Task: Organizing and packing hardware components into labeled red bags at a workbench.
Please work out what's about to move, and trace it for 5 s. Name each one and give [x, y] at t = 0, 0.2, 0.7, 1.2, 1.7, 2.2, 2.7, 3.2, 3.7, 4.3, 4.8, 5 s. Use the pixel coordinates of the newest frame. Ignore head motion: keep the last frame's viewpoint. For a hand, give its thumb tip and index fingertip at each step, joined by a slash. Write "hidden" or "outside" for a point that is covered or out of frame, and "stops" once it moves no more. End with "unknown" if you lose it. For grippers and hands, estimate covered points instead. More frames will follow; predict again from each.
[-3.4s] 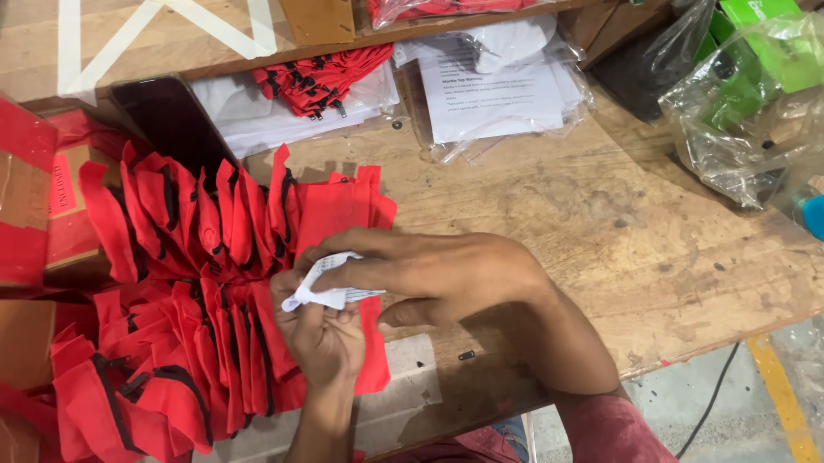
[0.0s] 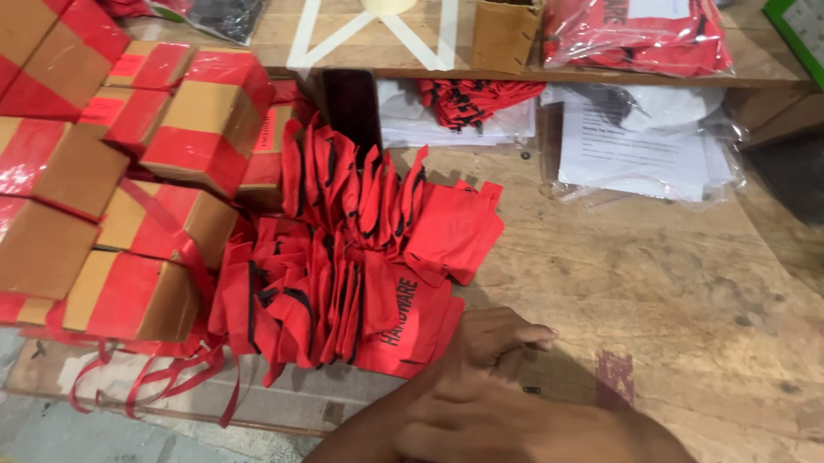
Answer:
small plastic bag full of dark hardware: [788, 165] [788, 165] [788, 165] [788, 165] [788, 165] [788, 165] [788, 165] outside outside outside [807, 133] [818, 134]
left hand: [519, 342]/[547, 334] [522, 352]/[546, 333] [514, 336]/[535, 333] [507, 315]/[520, 292] [528, 315]/[548, 298] [537, 320]/[555, 310] [538, 325]/[556, 311] [530, 327]/[548, 311] [525, 331]/[543, 312] [526, 329]/[543, 312] [531, 334]/[549, 317] [533, 334]/[551, 318]

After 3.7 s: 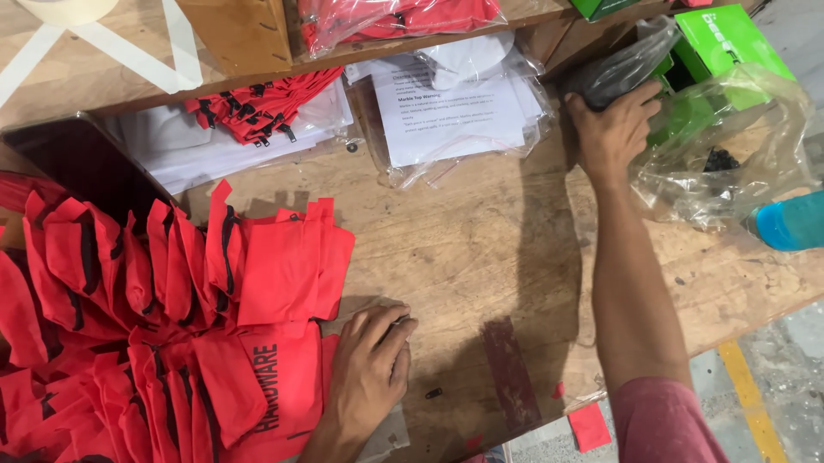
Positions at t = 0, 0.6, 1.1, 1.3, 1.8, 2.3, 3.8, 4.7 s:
clear plastic bag with a few black parts: [721, 150] [721, 150] [721, 150] [721, 150] [721, 150] [723, 173] [636, 127] [604, 123]
small plastic bag full of dark hardware: [622, 69] [589, 66] [573, 62] [580, 62] [571, 87] [571, 87] [571, 87] hidden
left hand: [401, 346]/[411, 322] [401, 345]/[411, 322] [407, 348]/[418, 324] [409, 346]/[420, 325] [417, 348]/[429, 327] [418, 348]/[430, 327] [423, 354]/[434, 332] [433, 356]/[442, 337]
right hand: [569, 104]/[666, 76] [559, 120]/[597, 70] [547, 114]/[574, 64] [543, 111]/[565, 61] [640, 152]/[776, 75] [677, 202]/[679, 170] [644, 129]/[690, 87] [720, 164]/[714, 163]

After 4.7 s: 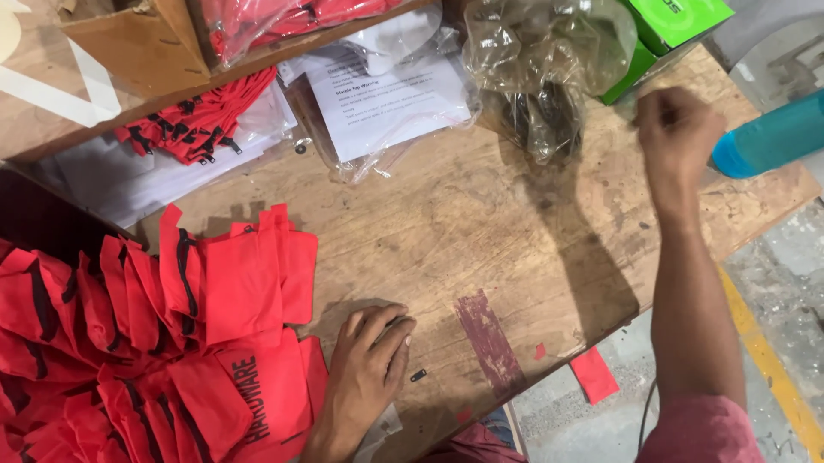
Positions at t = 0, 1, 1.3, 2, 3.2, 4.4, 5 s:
green cardboard box of screws: [663, 36] [657, 66] [658, 116] [551, 266] [480, 291] [452, 316] [449, 309]
left hand: [405, 342]/[409, 323] [407, 343]/[411, 321] [410, 349]/[413, 324] [424, 358]/[431, 325] [411, 362]/[418, 335] [401, 364]/[401, 340] [303, 327]/[347, 293]
right hand: [636, 96]/[630, 96] [612, 110]/[634, 113] [613, 160]/[632, 164] [535, 343]/[555, 343] [461, 315]/[417, 278] [505, 254]/[493, 246] [380, 331]/[358, 330]

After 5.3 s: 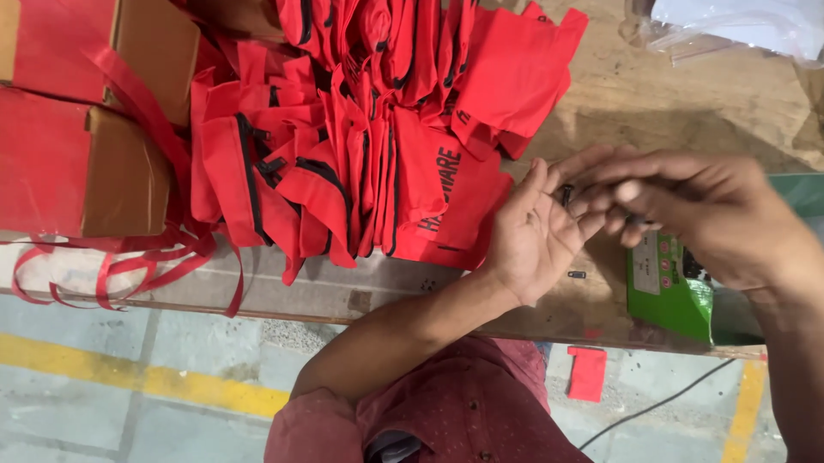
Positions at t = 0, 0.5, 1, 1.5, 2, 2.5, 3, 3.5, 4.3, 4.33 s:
handful of black screws: [568, 195] [591, 200] [584, 205] [573, 207] [593, 218] [585, 233] [578, 247] [585, 221] hidden hidden
red HARDWARE zipper pouch: hidden hidden hidden hidden hidden hidden [451, 141] [525, 202] [594, 167] [598, 158]
left hand: [534, 166]/[599, 169] [533, 162]/[597, 155] [538, 161]/[600, 156] [541, 162]/[600, 147] [556, 166]/[633, 151] [641, 265]/[647, 214] [428, 181]/[422, 154] [529, 238]/[537, 190] [593, 224]/[637, 136] [591, 223]/[640, 140]
right hand: [629, 198]/[596, 177] [630, 212]/[600, 165] [638, 210]/[614, 170] [663, 225]/[643, 160] [681, 249]/[674, 205] [660, 242]/[596, 199] [603, 236]/[577, 216] [605, 205]/[570, 198] [590, 200]/[566, 198] [594, 207]/[569, 204]

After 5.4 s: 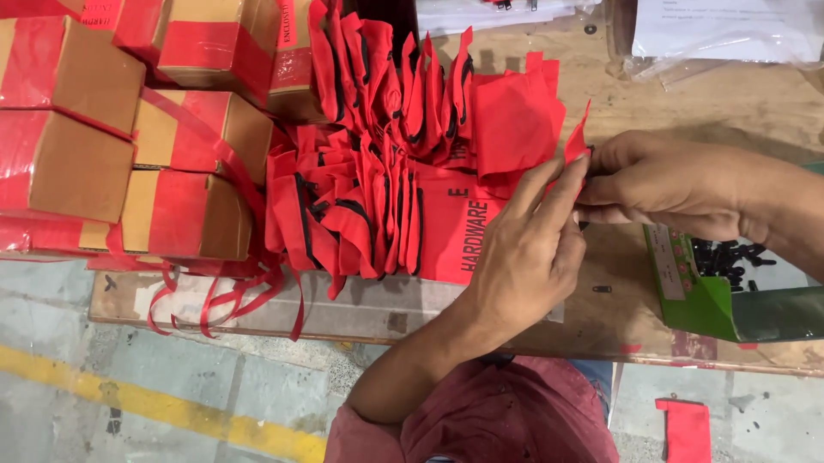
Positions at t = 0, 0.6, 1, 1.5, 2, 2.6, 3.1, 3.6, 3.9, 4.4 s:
red HARDWARE zipper pouch: [575, 161] [579, 163] [611, 211] [710, 47] outside outside outside outside outside outside
red HARDWARE zipper pouch: [515, 122] [515, 122] [515, 122] [515, 122] [478, 104] [462, 93] [445, 98] [447, 88] stops
left hand: [570, 224]/[578, 156] [568, 220]/[578, 152] [559, 228]/[602, 169] [536, 181]/[550, 128] [499, 164]/[489, 133] [471, 168]/[464, 109] [454, 134]/[421, 96] [456, 140]/[439, 104] stops
right hand: [571, 191]/[556, 202] [590, 194]/[567, 196] [643, 216]/[614, 146] [775, 45]/[740, 6] outside outside [516, 130]/[507, 88] [527, 152]/[518, 123] [598, 0]/outside outside

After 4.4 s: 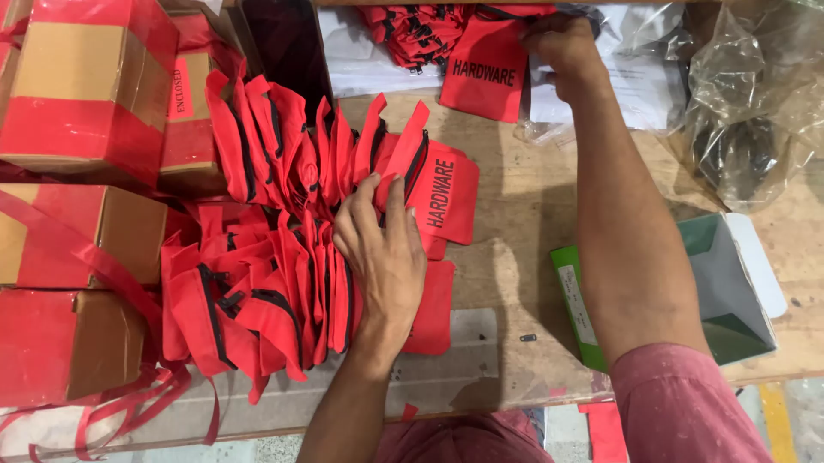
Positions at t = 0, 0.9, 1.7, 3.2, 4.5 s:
clear plastic bag with a few black parts: [747, 122] [747, 122] outside outside outside
small plastic bag full of dark hardware: hidden hidden [748, 85] [743, 96] outside
red HARDWARE zipper pouch: [487, 67] [492, 73] [499, 80] stops
red HARDWARE zipper pouch: [404, 157] [415, 166] [434, 173] [434, 166] [429, 178]
left hand: [410, 216]/[398, 183] [415, 222]/[403, 189] [428, 226]/[420, 193] [425, 223]/[417, 193] [422, 231]/[414, 203]
right hand: [521, 42]/[526, 32] [523, 82]/[521, 59] [728, 196]/[735, 162] [758, 59]/[769, 62] outside

